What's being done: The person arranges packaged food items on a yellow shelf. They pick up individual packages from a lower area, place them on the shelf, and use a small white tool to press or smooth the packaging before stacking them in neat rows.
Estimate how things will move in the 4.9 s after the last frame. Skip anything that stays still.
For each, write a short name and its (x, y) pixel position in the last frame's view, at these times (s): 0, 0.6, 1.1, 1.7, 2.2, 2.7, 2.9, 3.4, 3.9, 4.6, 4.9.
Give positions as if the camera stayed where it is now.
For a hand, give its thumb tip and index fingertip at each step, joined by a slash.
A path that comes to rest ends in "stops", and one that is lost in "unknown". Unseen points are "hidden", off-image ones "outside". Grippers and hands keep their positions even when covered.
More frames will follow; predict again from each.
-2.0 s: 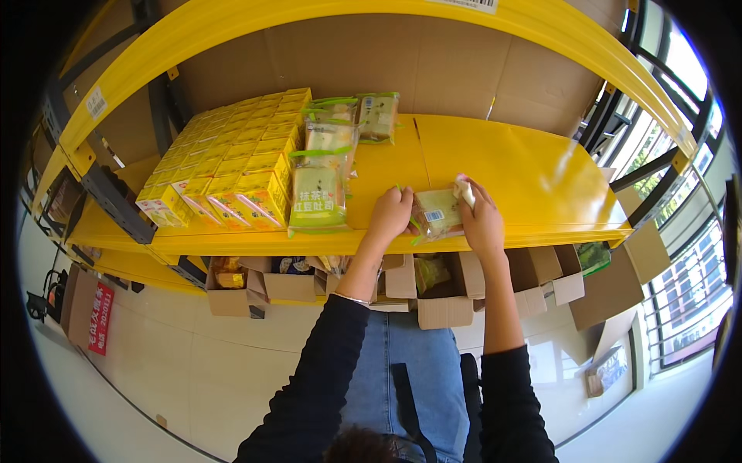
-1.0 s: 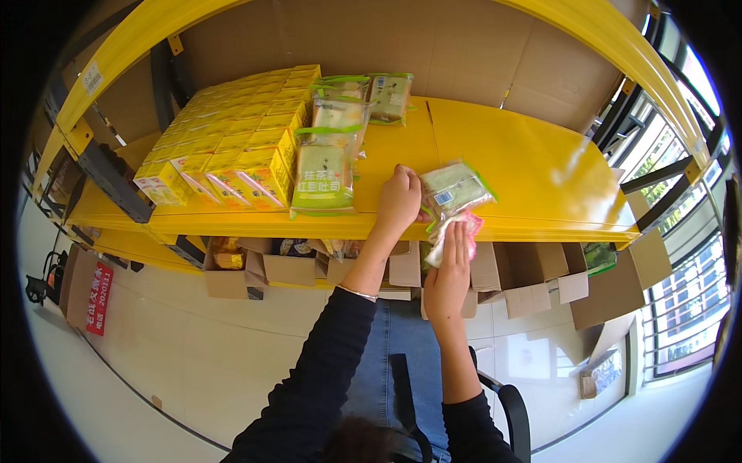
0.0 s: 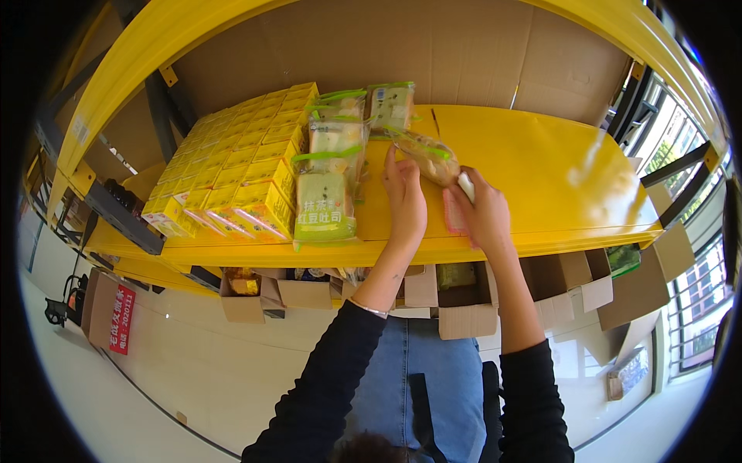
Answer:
pink and white cloth: (459, 201) (429, 142) (419, 136) (419, 137) (426, 136) (442, 138) (498, 173) (475, 284) (476, 299) (477, 315) (434, 347)
green packet of matcha toast: (427, 156) (400, 116) (391, 114) (389, 113) (394, 117) stops
left hand: (412, 165)/(395, 149) (408, 138)/(374, 120) (405, 144)/(382, 133) (404, 144)/(387, 136) (398, 143)/(390, 136) (398, 136)/(408, 132) (404, 135)/(417, 135) (484, 308)/(484, 308) (460, 271)/(457, 271) (475, 291)/(469, 279) (479, 346)/(482, 321)
right hand: (452, 185)/(461, 176) (421, 142)/(429, 142) (409, 141)/(424, 137) (410, 140)/(420, 132) (420, 132)/(430, 126) (440, 118)/(449, 116) (505, 159)/(508, 146) (472, 286)/(476, 271) (455, 278)/(444, 273) (472, 295)/(460, 289) (478, 339)/(469, 325)

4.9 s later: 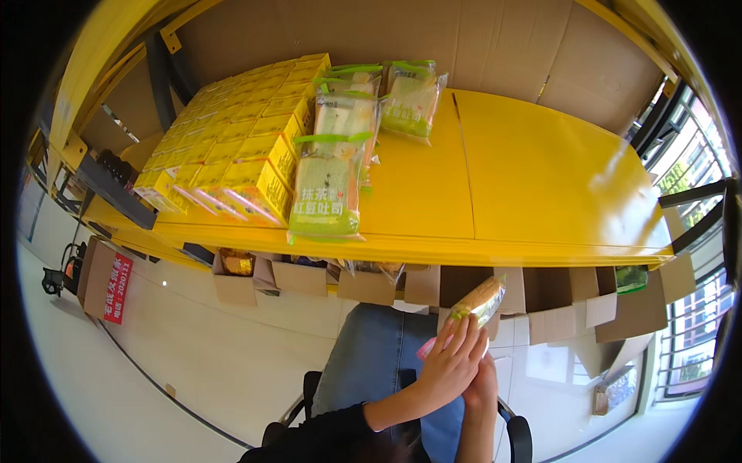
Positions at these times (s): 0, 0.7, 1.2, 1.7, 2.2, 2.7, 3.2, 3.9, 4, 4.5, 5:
pink and white cloth: (429, 347) (498, 286) (566, 187) (487, 184) (501, 145) (531, 191) (521, 228) (476, 182) (505, 178) (488, 232) (548, 215)
green packet of matcha toast: (478, 304) (493, 201) (495, 186) (498, 173) (498, 194) (501, 187) (507, 200) (510, 208) (485, 212) (503, 211) (502, 200)
left hand: (477, 354)/(483, 328) (482, 243)/(477, 203) (502, 215)/(461, 161) (492, 226)/(467, 174) (506, 225)/(469, 172) (504, 222)/(467, 171) (497, 247)/(493, 177) (473, 195)/(458, 173) (470, 190)/(451, 174) (472, 187)/(452, 173) (477, 190)/(463, 179)
right hand: (475, 345)/(468, 328) (505, 258)/(512, 223) (560, 177)/(577, 142) (469, 208)/(467, 176) (489, 141)/(482, 151) (524, 190)/(529, 176) (510, 234)/(518, 202) (470, 193)/(476, 172) (498, 183)/(505, 169) (466, 266)/(468, 227) (536, 227)/(549, 201)

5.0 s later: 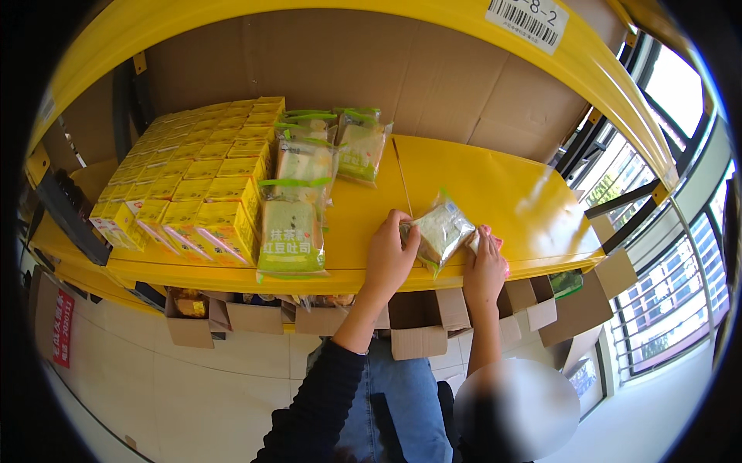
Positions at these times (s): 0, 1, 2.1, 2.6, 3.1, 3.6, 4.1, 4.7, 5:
pink and white cloth: (482, 241) (453, 256) (459, 270) (428, 231) (390, 190) (383, 187) (394, 187) stops
green packet of matcha toast: (441, 233) (445, 226) (439, 245) (409, 196) (368, 160) (359, 158) (359, 159) stops
left hand: (420, 226)/(407, 217) (410, 240)/(412, 248) (406, 257)/(407, 236) (401, 238)/(382, 212) (383, 201)/(348, 182) (379, 200)/(340, 176) (380, 201)/(340, 175) (381, 204)/(349, 176) (381, 205)/(361, 177)
right hand: (473, 252)/(482, 228) (451, 267)/(453, 241) (444, 267)/(460, 239) (423, 236)/(432, 202) (388, 198)/(394, 167) (377, 196)/(384, 165) (382, 189)/(392, 165) (381, 190)/(390, 178) (386, 187)/(393, 176)

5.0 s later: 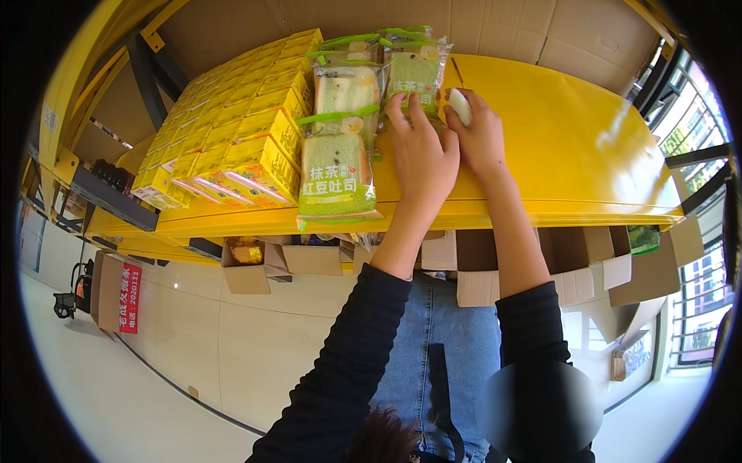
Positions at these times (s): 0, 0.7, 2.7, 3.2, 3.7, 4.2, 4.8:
pink and white cloth: (460, 108) (484, 102) (404, 171) (407, 174) (401, 165) (399, 163) (390, 161)
green packet of matcha toast: (337, 169) (337, 169) (340, 129) (345, 129) (341, 129) (339, 128) (326, 128)
left hand: (441, 127)/(414, 96) (462, 139)/(465, 128) (369, 210)/(319, 177) (379, 195)/(320, 165) (381, 189)/(318, 159) (373, 185)/(320, 156) (375, 200)/(342, 171)
right hand: (447, 108)/(454, 95) (473, 98)/(475, 84) (383, 154)/(395, 128) (387, 163)/(397, 130) (379, 164)/(395, 133) (376, 165)/(394, 134) (371, 157)/(375, 119)

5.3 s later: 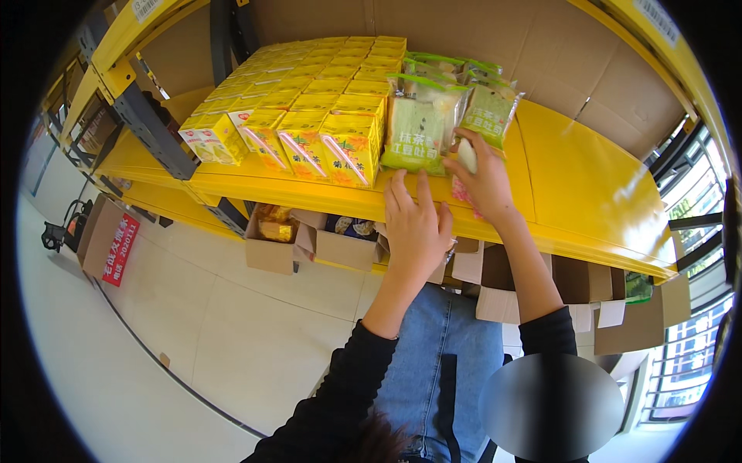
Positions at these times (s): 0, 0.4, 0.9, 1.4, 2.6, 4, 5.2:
pink and white cloth: (465, 169) (538, 208) (518, 295) hidden hidden (564, 186) (579, 188)
green packet of matcha toast: hidden hidden hidden hidden (522, 267) (550, 200) (556, 202)
left hand: (441, 203)/(422, 171) (438, 208)/(427, 175) (476, 264)/(486, 258) (505, 250)/(501, 242) (516, 276)/(525, 251) (556, 213)/(535, 171) (553, 230)/(534, 172)
right hand: (448, 161)/(457, 135) (529, 186)/(530, 168) (508, 292)/(507, 272) (498, 235)/(491, 232) (506, 273)/(494, 264) (566, 197)/(568, 183) (560, 204)/(560, 183)

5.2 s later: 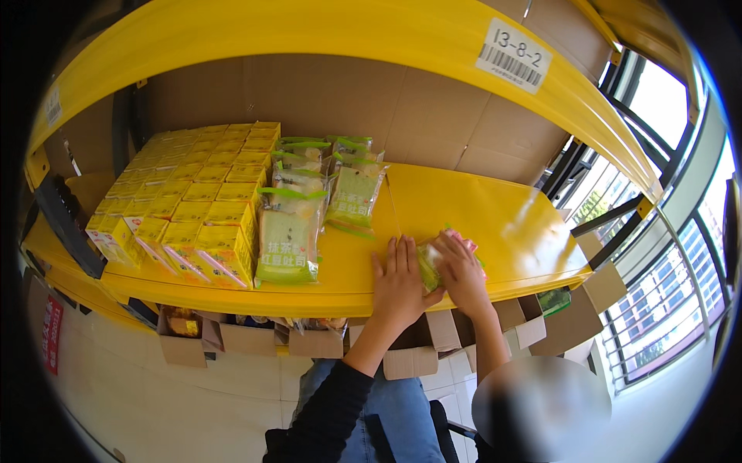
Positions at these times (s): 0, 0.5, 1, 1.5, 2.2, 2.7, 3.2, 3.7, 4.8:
pink and white cloth: (457, 242) (455, 263) (440, 253) (475, 242) (426, 255) (461, 255) (417, 303) (439, 205) (465, 314)
green packet of matcha toast: (436, 262) (447, 257) (446, 257) (444, 263) (442, 259) (431, 263) (424, 252) (420, 259) (442, 267)
left hand: (439, 287)/(409, 239) (440, 292)/(412, 239) (435, 297)/(413, 241) (432, 300)/(436, 244) (410, 249)/(416, 246) (416, 248)/(411, 247) (405, 243)/(401, 243) (415, 250)/(409, 231) (425, 261)/(421, 238)
right hand: (440, 262)/(436, 242) (446, 285)/(440, 264) (433, 268)/(429, 249) (476, 249)/(475, 242) (419, 283)/(419, 249) (460, 266)/(464, 248) (416, 310)/(431, 281) (440, 218)/(440, 197) (474, 295)/(463, 286)

